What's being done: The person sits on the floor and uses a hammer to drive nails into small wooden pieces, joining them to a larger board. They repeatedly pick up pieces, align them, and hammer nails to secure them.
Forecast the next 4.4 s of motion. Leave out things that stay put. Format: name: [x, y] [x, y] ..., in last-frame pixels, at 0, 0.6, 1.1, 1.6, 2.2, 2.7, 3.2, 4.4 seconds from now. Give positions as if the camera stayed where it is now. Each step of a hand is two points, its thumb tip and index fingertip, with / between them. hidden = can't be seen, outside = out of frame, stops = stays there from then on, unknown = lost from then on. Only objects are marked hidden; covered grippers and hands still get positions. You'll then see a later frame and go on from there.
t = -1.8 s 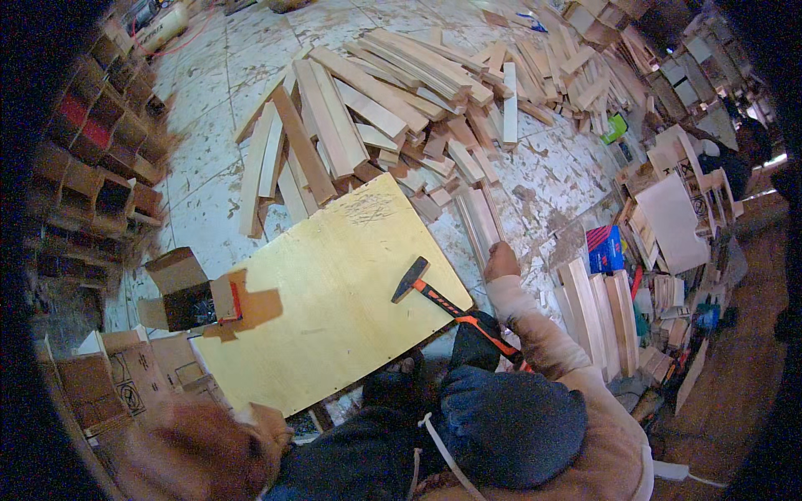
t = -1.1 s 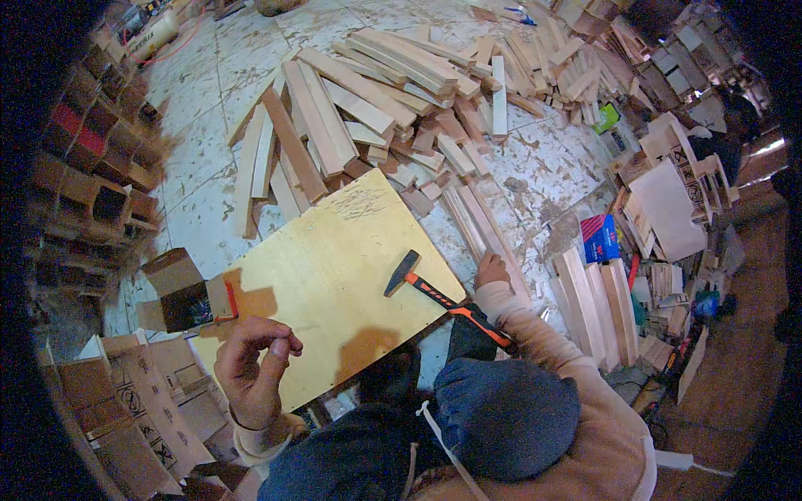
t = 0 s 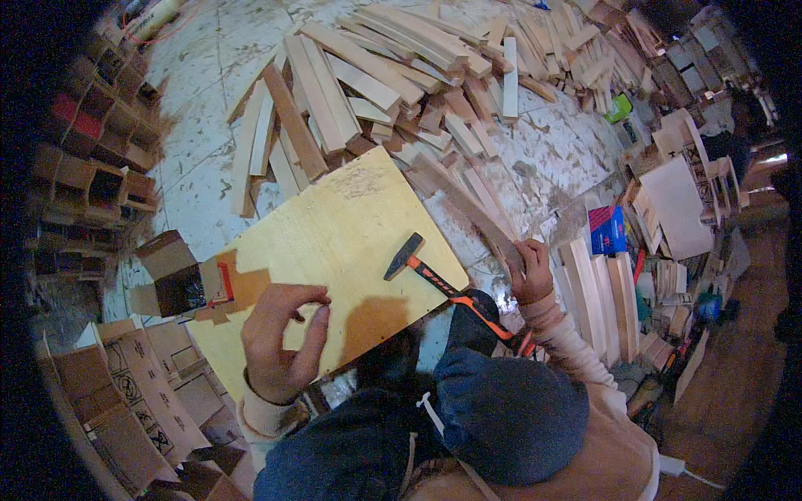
thin wooden strip: [470, 210] [311, 277] [303, 282] [287, 309] [308, 287] [301, 298] [292, 296] [283, 291]
pale wooden plank: [363, 63] [363, 63] [368, 74] [257, 306] [287, 283] [289, 286] [281, 283] [276, 276]
left hand: [319, 311]/[321, 291] [290, 313]/[284, 296] [266, 343]/[254, 327] [185, 396]/[169, 371] [222, 339]/[211, 339] [240, 360]/[229, 352] [232, 361]/[219, 352] [230, 346]/[222, 340]
right hand: [511, 260]/[515, 245] [431, 64]/[449, 40] [453, 100]/[433, 104] [370, 249]/[353, 232] [371, 228]/[366, 200] [379, 238]/[368, 223] [366, 236]/[357, 223] [363, 238]/[351, 225]

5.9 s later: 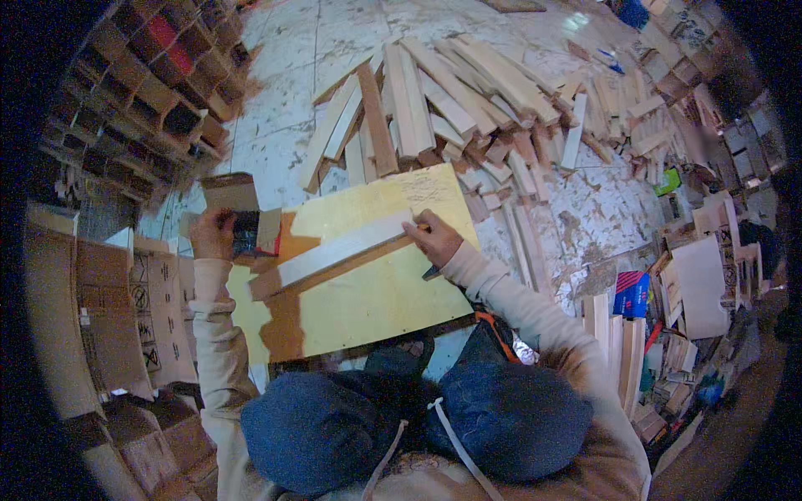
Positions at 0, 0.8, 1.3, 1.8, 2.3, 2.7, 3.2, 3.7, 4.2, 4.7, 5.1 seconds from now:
hammer with orange and black handle: [482, 313] [482, 313] [476, 290] [444, 241] [424, 242] [448, 268] [459, 300] [440, 265] [418, 267] [395, 272] [394, 273]
pale wooden plank: [335, 250] [329, 255] [332, 254] [331, 254] [330, 256] [331, 255] [385, 222] [398, 226] [405, 224] [410, 222] [416, 219]
left hand: [230, 220]/[229, 209] [393, 229]/[393, 221] [397, 232]/[400, 219] [398, 232]/[384, 212] [377, 223]/[378, 207] [383, 229]/[380, 210] [384, 238]/[382, 218] [309, 283]/[301, 257] [329, 291]/[314, 270] [336, 269]/[323, 248] [345, 270]/[331, 247]
right hand: [416, 236]/[404, 226] [420, 235]/[409, 219] [490, 324]/[503, 314] [475, 278]/[477, 296] [454, 297]/[462, 296] [462, 308]/[468, 308] [462, 334]/[468, 320] [442, 301]/[444, 297] [423, 301]/[424, 284] [411, 302]/[419, 304] [408, 303]/[419, 304]

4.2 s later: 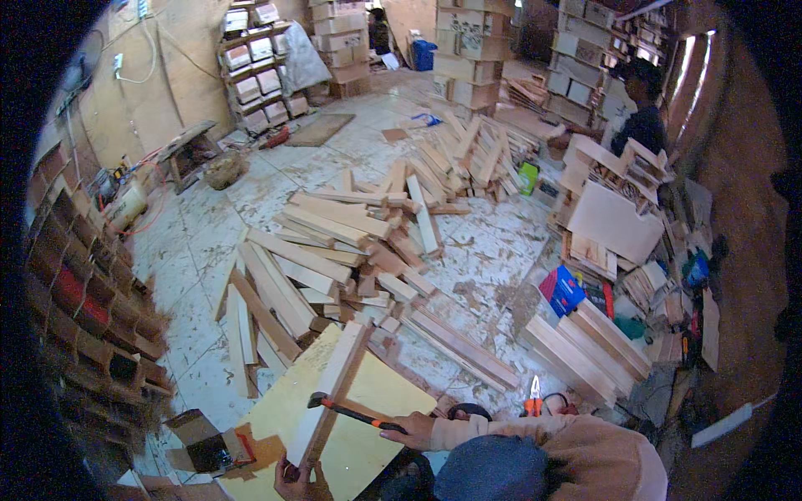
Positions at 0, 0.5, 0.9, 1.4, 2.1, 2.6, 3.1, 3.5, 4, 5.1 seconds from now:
hammer with orange and black handle: [356, 416] [344, 428] [347, 429] [360, 422] [342, 426] stops
pale wooden plank: [326, 391] [335, 383] [339, 378] [334, 377] [334, 377] [334, 377] [334, 377] [334, 377] [334, 377] [325, 384]
left hand: [311, 467]/[290, 457] [308, 447]/[288, 436] [316, 444]/[294, 432] outside/[241, 462] outside [163, 459]/[155, 441] [197, 450]/[198, 442] [192, 451]/[194, 444] [242, 462]/[237, 451] [310, 434]/[298, 431]
right hand: [380, 437]/[377, 422] [372, 443]/[384, 438] [373, 444]/[387, 438] [378, 434]/[385, 428] [367, 441]/[373, 436] [366, 447]/[371, 439] [366, 448]/[370, 439] [366, 447]/[368, 437] [369, 448]/[370, 440] [380, 441]/[397, 438]

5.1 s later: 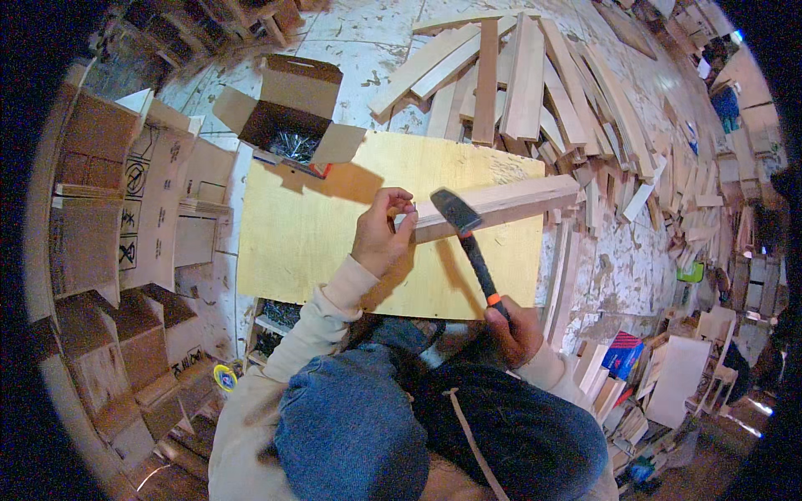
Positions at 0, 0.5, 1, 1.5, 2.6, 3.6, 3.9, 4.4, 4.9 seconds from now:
hammer with orange and black handle: [479, 263] [472, 289] [444, 266] [488, 256] [475, 255] [451, 257] [538, 260] [529, 259] [547, 224]
thin wooden strip: hidden hidden hidden hidden hidden hidden hidden [478, 224] [374, 222]
pale wooden plank: [491, 200] [497, 202] [501, 191] [502, 194] [492, 195] [492, 197] [465, 202] [496, 221] [377, 231]
left hand: [412, 216]/[404, 200] [427, 230]/[420, 209] [415, 204]/[411, 188] [415, 216]/[405, 196] [400, 232]/[396, 200] [400, 235]/[395, 203] [358, 240]/[344, 196] [532, 220]/[552, 187] [395, 241]/[403, 216]
right hand: [489, 312]/[493, 319] [481, 326]/[484, 334] [457, 313]/[462, 316] [494, 311]/[494, 317] [484, 304]/[487, 316] [482, 317]/[485, 311] [522, 300]/[524, 306] [520, 295]/[530, 298] [511, 141]/[526, 139]

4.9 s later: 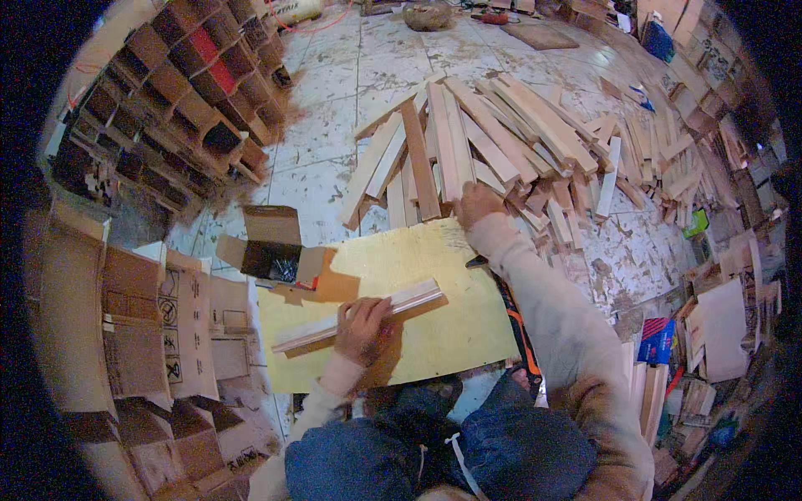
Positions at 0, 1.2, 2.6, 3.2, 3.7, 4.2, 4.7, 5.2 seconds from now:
pale wooden plank: [363, 319] [385, 321] [373, 309] [372, 290] [372, 292] hidden hidden hidden
pale wooden plank: [459, 140] [377, 304] [368, 295] [367, 277] [369, 277] [378, 266] [388, 259] [376, 262]
left hand: [386, 324]/[384, 302] [270, 328]/[267, 317] [297, 348]/[284, 336] [290, 322]/[280, 310] [286, 322]/[281, 309] [260, 255]/[256, 250] [284, 254]/[283, 248] [269, 248]/[270, 239]
right hand: [457, 205]/[470, 196] [474, 276]/[471, 260] [467, 269]/[461, 254] [469, 261]/[463, 247] [467, 268]/[454, 250] [449, 276]/[440, 259] [442, 270]/[435, 251] [442, 270]/[435, 254]

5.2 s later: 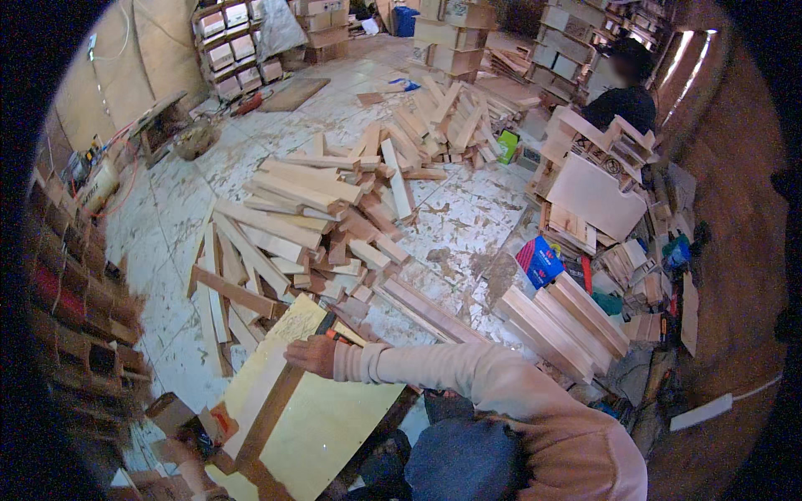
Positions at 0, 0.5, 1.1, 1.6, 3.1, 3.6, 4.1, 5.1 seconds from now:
hammer with orange and black handle: [351, 343] [351, 343] [363, 346] [310, 359] [369, 337] [355, 393] [331, 394] [245, 463]
pale wooden plank: [256, 392] [254, 413] [256, 408] [256, 407] [261, 402] [261, 402] [261, 402] [265, 397]
left hand: [189, 429]/[185, 422] [268, 362]/[263, 355] [289, 357]/[285, 352] [291, 356]/[270, 345] [199, 417]/[188, 412] [200, 432]/[198, 428] [192, 460]/[178, 454] [240, 464]/[220, 462]
right hand: [304, 364]/[289, 356] [313, 358]/[295, 353] [391, 363]/[404, 350] [356, 371]/[375, 378] [386, 376]/[394, 373] [398, 412]/[402, 406] [371, 409]/[388, 407] [291, 462]/[307, 447]

